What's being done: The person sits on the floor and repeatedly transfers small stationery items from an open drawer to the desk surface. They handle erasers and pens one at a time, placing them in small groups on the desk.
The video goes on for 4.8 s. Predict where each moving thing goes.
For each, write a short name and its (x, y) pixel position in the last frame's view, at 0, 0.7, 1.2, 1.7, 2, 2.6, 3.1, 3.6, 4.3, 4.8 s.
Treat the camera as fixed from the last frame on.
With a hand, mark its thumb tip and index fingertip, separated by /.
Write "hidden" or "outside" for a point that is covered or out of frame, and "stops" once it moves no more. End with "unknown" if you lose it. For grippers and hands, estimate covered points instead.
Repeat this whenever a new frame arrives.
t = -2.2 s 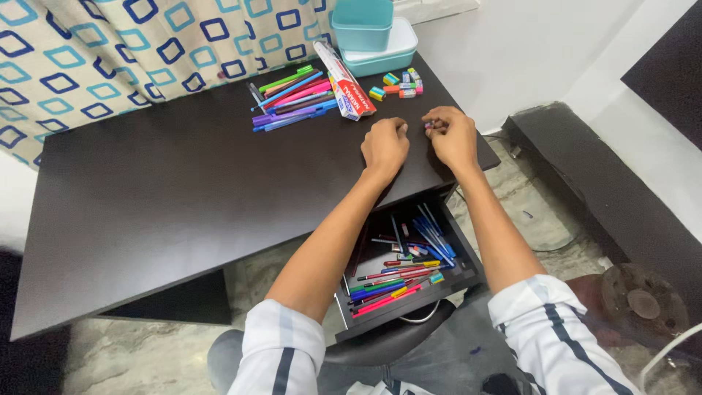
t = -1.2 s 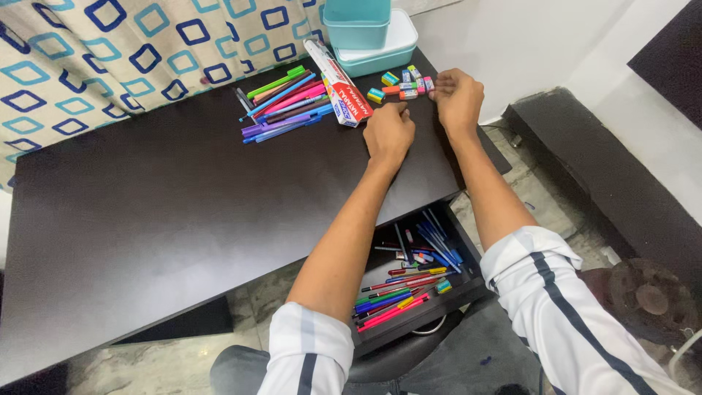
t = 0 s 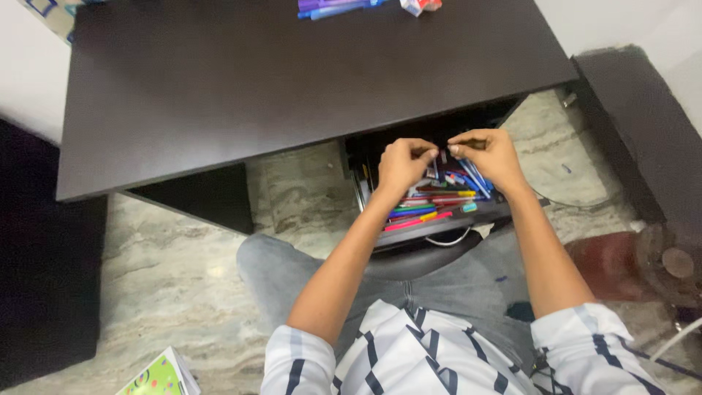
pink eraser in a paper sleeve: hidden hidden (449, 160) (510, 70) (495, 44) outside stops
left hand: (434, 153)/(433, 147) (414, 176)/(419, 170) (437, 161)/(435, 152) (483, 77)/(481, 68) (471, 42)/(473, 37) (474, 9)/(475, 7) (473, 13)/(475, 6) (465, 63)/(466, 59) (415, 176)/(417, 170) (423, 186)/(425, 179)
right hand: (456, 150)/(453, 142) (448, 164)/(439, 148) (447, 162)/(447, 150) (508, 83)/(510, 64) (493, 54)/(497, 34) (504, 9)/outside outside (488, 36)/(495, 55) (443, 168)/(448, 164) (449, 187)/(450, 177)

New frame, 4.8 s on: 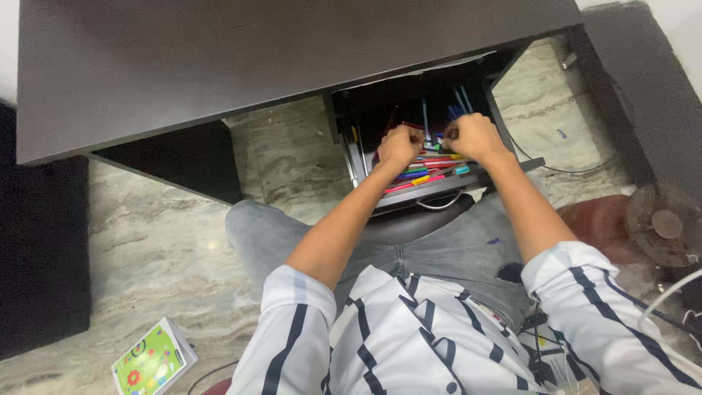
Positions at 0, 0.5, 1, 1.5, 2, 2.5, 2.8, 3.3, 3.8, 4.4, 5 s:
pink eraser in a paper sleeve: hidden (440, 137) (480, 87) (507, 1) outside outside outside outside outside stops
left hand: (419, 146)/(421, 139) (422, 138)/(423, 132) (470, 91)/(461, 88) (461, 21)/(460, 16) outside outside outside outside (477, 29)/(475, 25) (411, 144)/(410, 139) (414, 153)/(416, 147)
right hand: (446, 145)/(447, 135) (445, 139)/(444, 133) (485, 87)/(479, 82) (508, 9)/outside outside outside outside outside (482, 3)/(484, 2) (456, 137)/(454, 128) (439, 156)/(439, 148)

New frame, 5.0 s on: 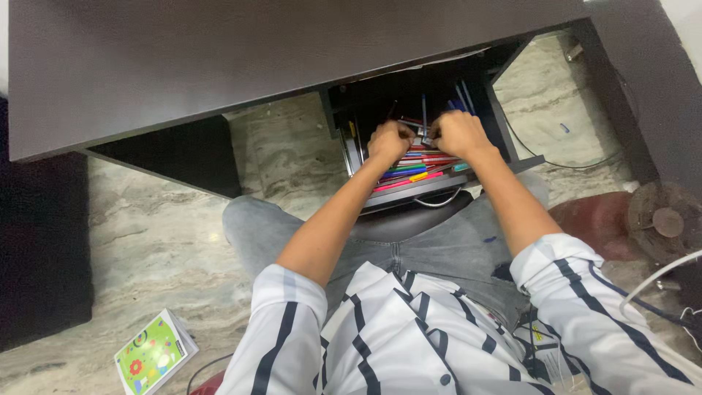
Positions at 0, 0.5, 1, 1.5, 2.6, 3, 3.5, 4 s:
green eraser in a paper sleeve: (428, 142) (432, 131) (455, 89) (469, 24) outside outside outside outside
left hand: (410, 140)/(412, 134) (421, 134)/(419, 127) (446, 102)/(446, 95) (463, 24)/(456, 18) outside outside outside outside
right hand: (435, 144)/(435, 135) (439, 135)/(438, 126) (460, 95)/(462, 81) (476, 32)/(475, 15) outside outside outside outside

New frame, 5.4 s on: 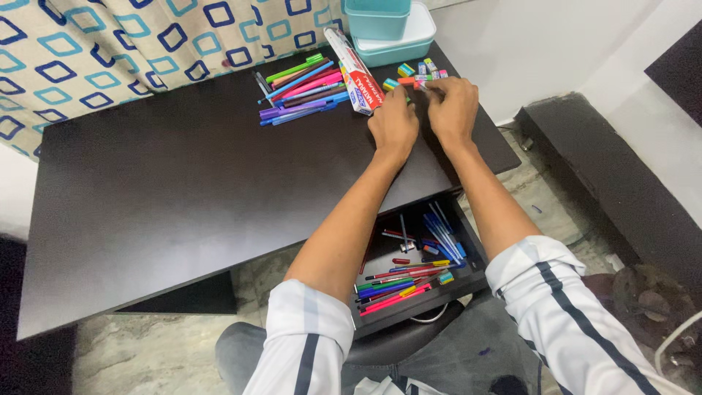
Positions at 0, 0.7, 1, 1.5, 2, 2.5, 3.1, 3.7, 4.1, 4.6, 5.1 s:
orange eraser in a paper sleeve: (430, 249) (430, 249) (430, 249) (430, 249) (430, 249) (430, 249) (430, 249) (428, 244) (426, 240) (428, 222) (434, 163)
left hand: (412, 106)/(402, 94) (403, 100)/(401, 91) (402, 101)/(402, 86) (406, 99)/(407, 89) (430, 164)/(427, 156) (401, 235)/(397, 228) (385, 249)/(386, 242) (389, 254)/(389, 248) (409, 253)/(408, 243) (424, 233)/(421, 224) (431, 173)/(422, 168)
right hand: (430, 92)/(428, 85) (415, 88)/(414, 82) (417, 89)/(418, 82) (431, 98)/(422, 86) (437, 161)/(436, 155) (408, 231)/(407, 223) (436, 225)/(433, 220) (428, 250)/(434, 240) (431, 246)/(433, 241) (431, 227)/(430, 221) (438, 174)/(436, 159)

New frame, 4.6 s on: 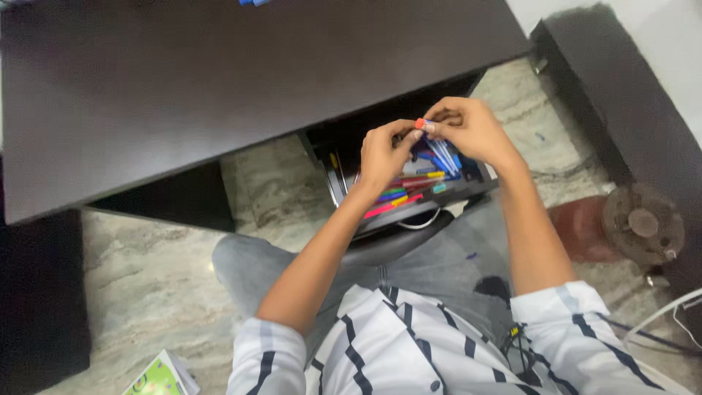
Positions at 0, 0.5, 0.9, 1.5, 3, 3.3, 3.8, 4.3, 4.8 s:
orange eraser in a paper sleeve: (424, 125) (436, 55) (446, 13) outside hidden hidden hidden hidden hidden
left hand: (420, 132)/(418, 126) (432, 61)/(423, 60) (422, 22)/(416, 22) (419, 5)/(414, 6) (416, 92)/(417, 85) (395, 150)/(394, 141) (394, 172)/(390, 163) (398, 177)/(391, 167) (403, 170)/(397, 165)
right hand: (428, 126)/(427, 123) (439, 67)/(439, 50) (445, 23)/(451, 7) outside (416, 75)/(420, 77) (421, 133)/(422, 128) (417, 165)/(415, 156) (413, 171)/(409, 160) (408, 172)/(414, 163)

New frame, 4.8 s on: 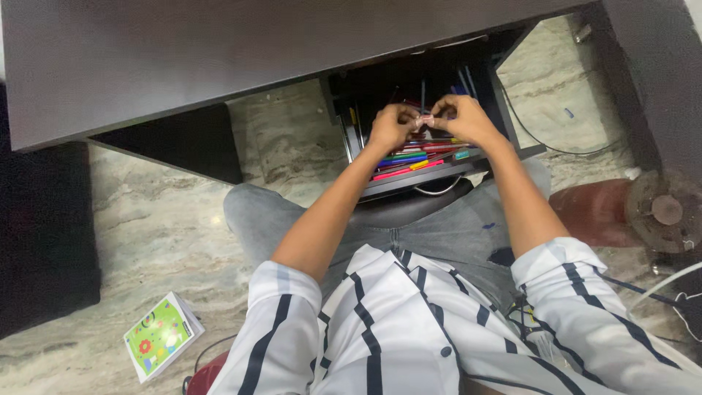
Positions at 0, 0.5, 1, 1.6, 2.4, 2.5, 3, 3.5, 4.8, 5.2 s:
white and red eraser: (426, 120) (450, 84) outside outside outside outside outside outside hidden hidden
left hand: (422, 123)/(416, 118) (448, 98)/(438, 90) (459, 3)/outside outside outside outside outside outside (398, 135)/(400, 129) (399, 137)/(397, 129)
right hand: (428, 124)/(434, 116) (458, 91)/(453, 74) (471, 10)/outside outside outside outside outside outside (460, 130)/(462, 123) (463, 149)/(468, 143)

